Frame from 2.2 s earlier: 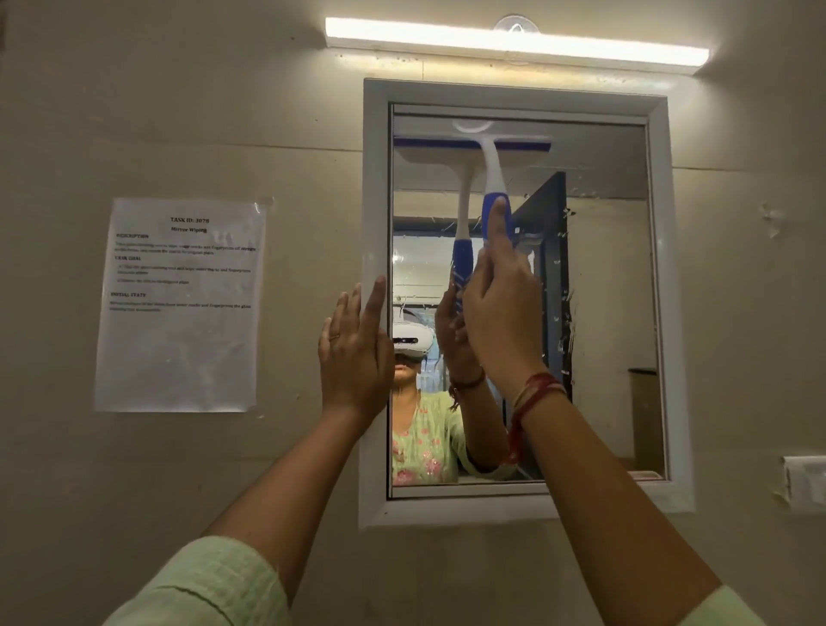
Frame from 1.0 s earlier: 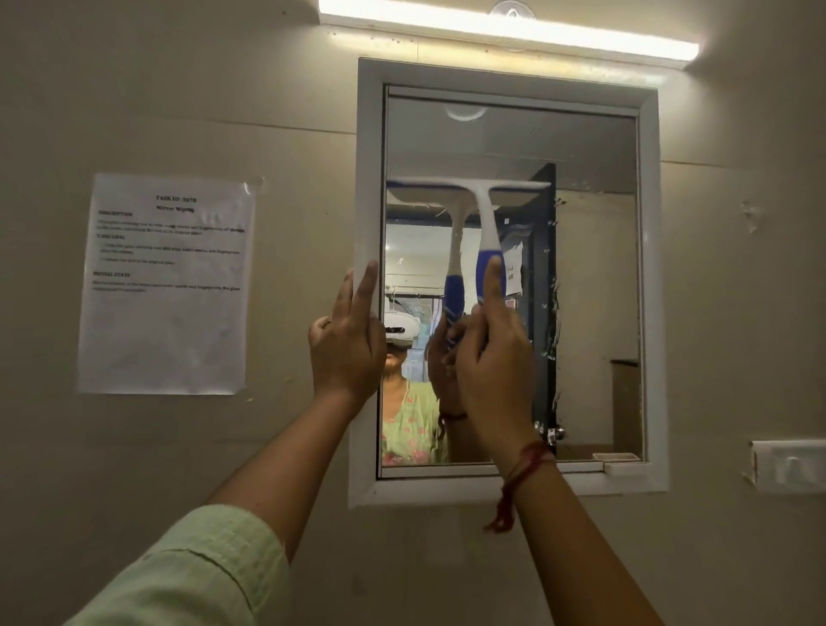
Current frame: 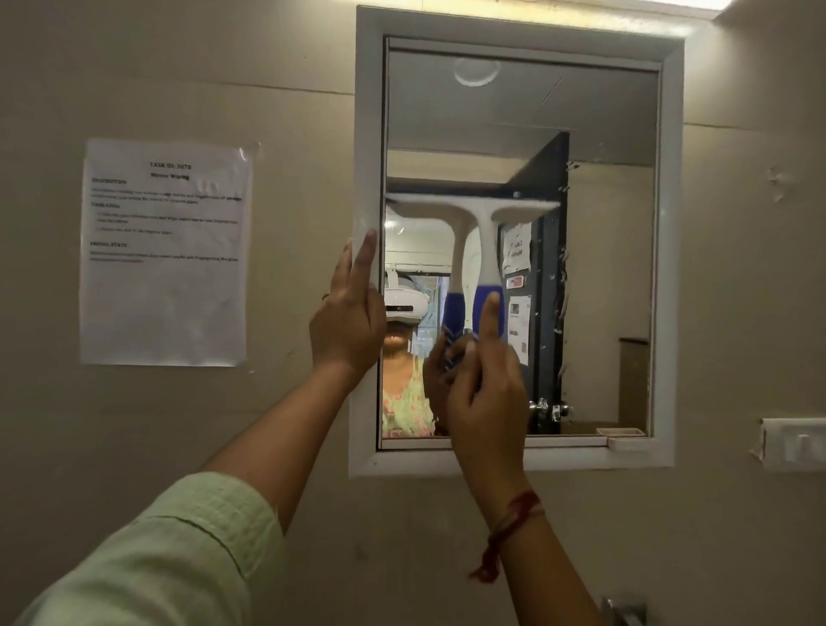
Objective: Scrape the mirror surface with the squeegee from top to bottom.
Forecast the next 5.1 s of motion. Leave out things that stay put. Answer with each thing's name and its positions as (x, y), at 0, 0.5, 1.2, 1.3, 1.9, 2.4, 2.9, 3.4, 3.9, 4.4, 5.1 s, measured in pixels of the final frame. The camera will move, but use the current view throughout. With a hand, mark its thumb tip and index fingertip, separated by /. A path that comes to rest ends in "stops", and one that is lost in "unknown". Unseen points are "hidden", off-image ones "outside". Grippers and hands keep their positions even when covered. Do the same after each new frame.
white squeegee with blue handle: (489, 263) (486, 285) (482, 294) (481, 322) (481, 340) (477, 353) (480, 365) (481, 365) (479, 377) (479, 398) (474, 425)
left hand: (374, 280)/(373, 230) (372, 280)/(369, 231) (366, 280)/(361, 233) (367, 279)/(362, 232) (366, 278)/(361, 231) (362, 277)/(361, 232) (359, 276)/(359, 232) (361, 277)/(360, 234) (359, 278)/(358, 237) stops
right hand: (466, 347)/(501, 296) (464, 367)/(495, 321) (457, 378)/(489, 330) (453, 410)/(485, 360) (451, 425)/(485, 377) (446, 442)/(479, 392) (455, 460)/(487, 407) (455, 452)/(481, 406) (456, 462)/(485, 417) (460, 489)/(489, 443) (447, 524)/(479, 479)

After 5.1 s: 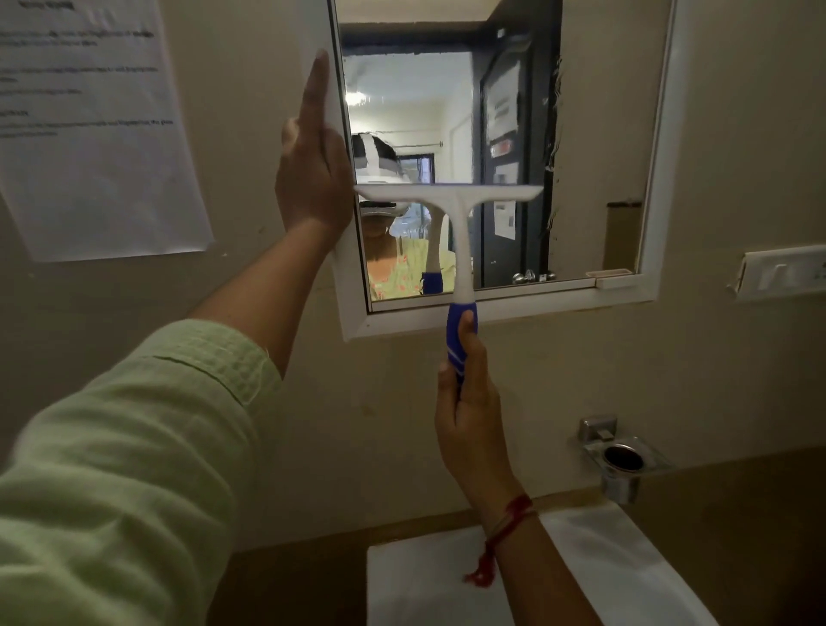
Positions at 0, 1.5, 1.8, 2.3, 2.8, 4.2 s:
white squeegee with blue handle: (462, 268) (470, 297) (468, 330) (469, 362) (469, 369) (587, 69)
left hand: (314, 123)/(301, 65) (314, 126)/(301, 76) (315, 129)/(299, 74) (313, 128)/(299, 74) (316, 128)/(311, 91) (332, 116)/(319, 59)
right hand: (442, 363)/(469, 318) (452, 395)/(473, 343) (448, 427)/(469, 376) (451, 458)/(469, 408) (445, 468)/(469, 419) (558, 192)/(600, 118)

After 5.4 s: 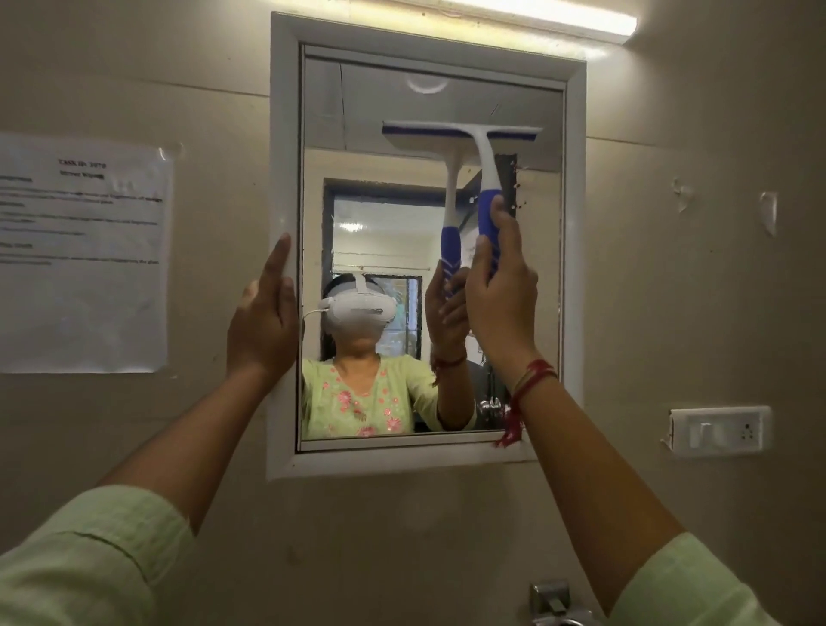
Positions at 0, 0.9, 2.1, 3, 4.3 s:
white squeegee with blue handle: (489, 174) (489, 241) (478, 342) (480, 346) (479, 434)
right hand: (482, 237)/(498, 201) (479, 311)/(495, 270) (464, 423)/(482, 380) (466, 429)/(487, 382) (470, 530)/(487, 476)

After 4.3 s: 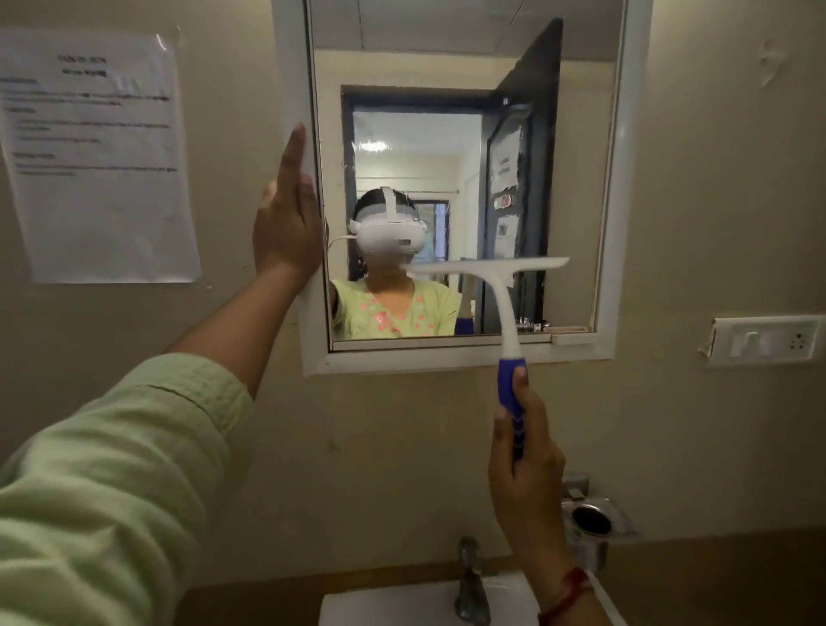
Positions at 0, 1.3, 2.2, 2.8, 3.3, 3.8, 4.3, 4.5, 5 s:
white squeegee with blue handle: (508, 329) (525, 372) (531, 401) (575, 204) outside outside (576, 33) (574, 42) (569, 98)
right hand: (497, 415)/(515, 368) (513, 460)/(530, 411) (521, 494)/(537, 442) (575, 296)/(592, 244) (596, 32)/outside (578, 62)/(613, 1) (560, 123)/(592, 66) (559, 131)/(590, 79) (547, 183)/(582, 132)

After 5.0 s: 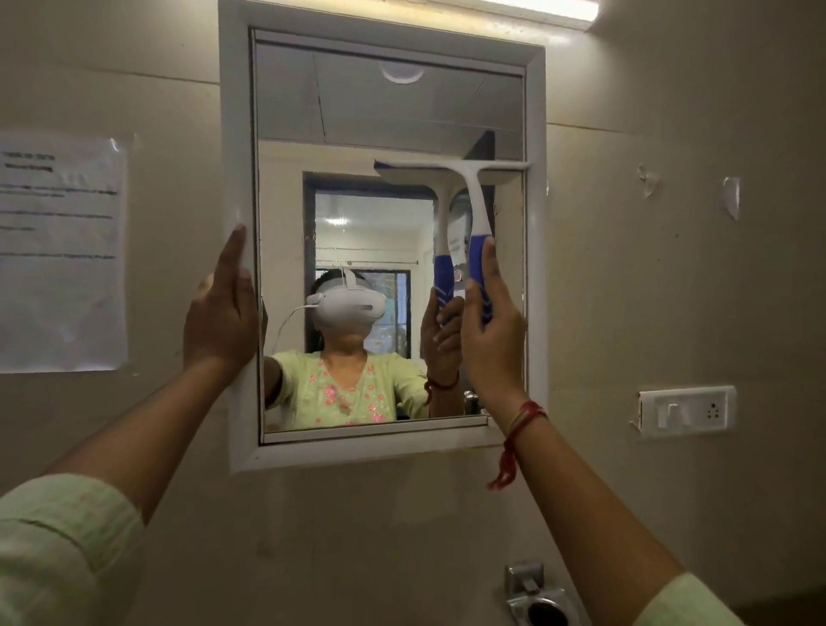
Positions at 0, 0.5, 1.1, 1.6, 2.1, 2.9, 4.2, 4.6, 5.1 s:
white squeegee with blue handle: (479, 214) (479, 272) (475, 276) (475, 320) (479, 358) (479, 351) (480, 451) (481, 409) (481, 425)
right hand: (467, 282)/(493, 241) (465, 342)/(488, 299) (459, 347)/(484, 305) (461, 396)/(487, 354) (461, 438)/(487, 394) (464, 430)/(488, 386) (460, 543)/(486, 496) (467, 500)/(493, 454) (466, 513)/(495, 465)

